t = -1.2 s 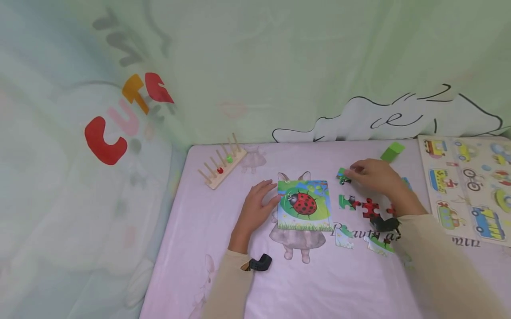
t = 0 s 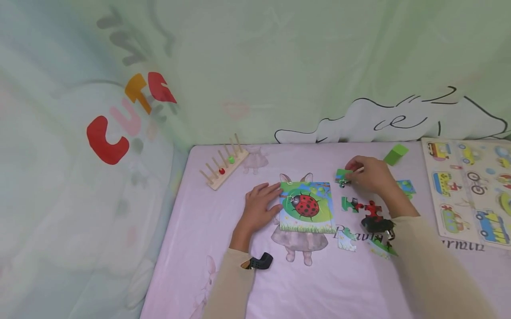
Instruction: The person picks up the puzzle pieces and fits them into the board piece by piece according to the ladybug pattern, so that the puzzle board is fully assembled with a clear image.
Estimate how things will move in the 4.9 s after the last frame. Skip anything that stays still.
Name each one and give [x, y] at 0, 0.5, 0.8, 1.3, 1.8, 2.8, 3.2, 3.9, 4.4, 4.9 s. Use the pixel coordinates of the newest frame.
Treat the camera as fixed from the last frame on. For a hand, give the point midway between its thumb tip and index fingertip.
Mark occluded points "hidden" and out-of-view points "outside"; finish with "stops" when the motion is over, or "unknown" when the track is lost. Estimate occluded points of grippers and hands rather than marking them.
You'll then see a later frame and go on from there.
green corner puzzle piece: [343, 177] [323, 187] [313, 189] [293, 190] stops
right hand: [357, 173] [338, 181] [328, 184] [314, 186] [310, 188] [307, 191] stops

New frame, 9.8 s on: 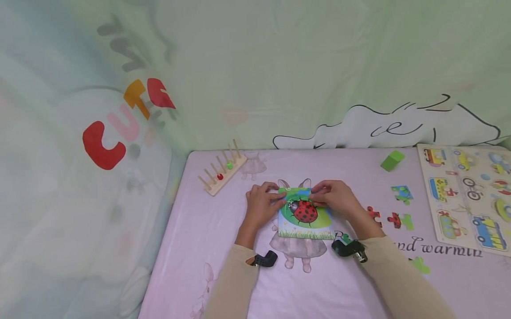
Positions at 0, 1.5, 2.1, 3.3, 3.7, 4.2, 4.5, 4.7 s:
left hand: [298, 196] [298, 196] [300, 196] [311, 196] stops
right hand: [322, 195] [323, 196] [323, 196] [320, 197] [321, 197] [321, 197] [327, 195] [337, 191]

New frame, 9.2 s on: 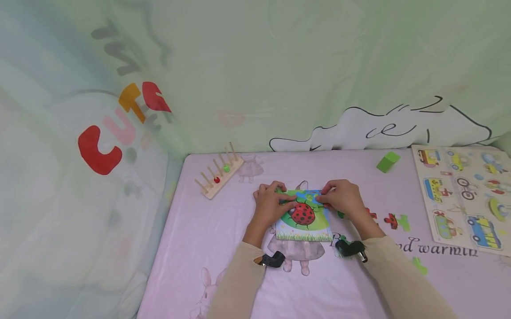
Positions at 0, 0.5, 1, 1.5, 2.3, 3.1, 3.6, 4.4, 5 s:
left hand: [308, 199] [308, 199] [308, 199] [311, 199] [316, 197] [322, 197] [320, 197] [302, 198] [296, 208]

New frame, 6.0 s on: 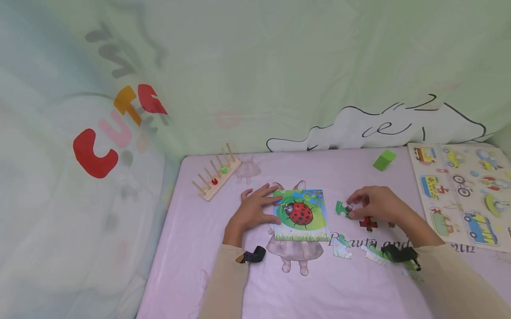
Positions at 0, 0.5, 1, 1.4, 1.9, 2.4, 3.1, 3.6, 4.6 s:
green puzzle piece with ladybug head: [344, 208] [344, 209] [345, 207] [341, 206] [324, 206] [304, 205] [289, 208] [285, 211] [286, 210]
right hand: [358, 209] [359, 210] [362, 205] [355, 202] [339, 200] [322, 200] [308, 206] [304, 209] [307, 210]

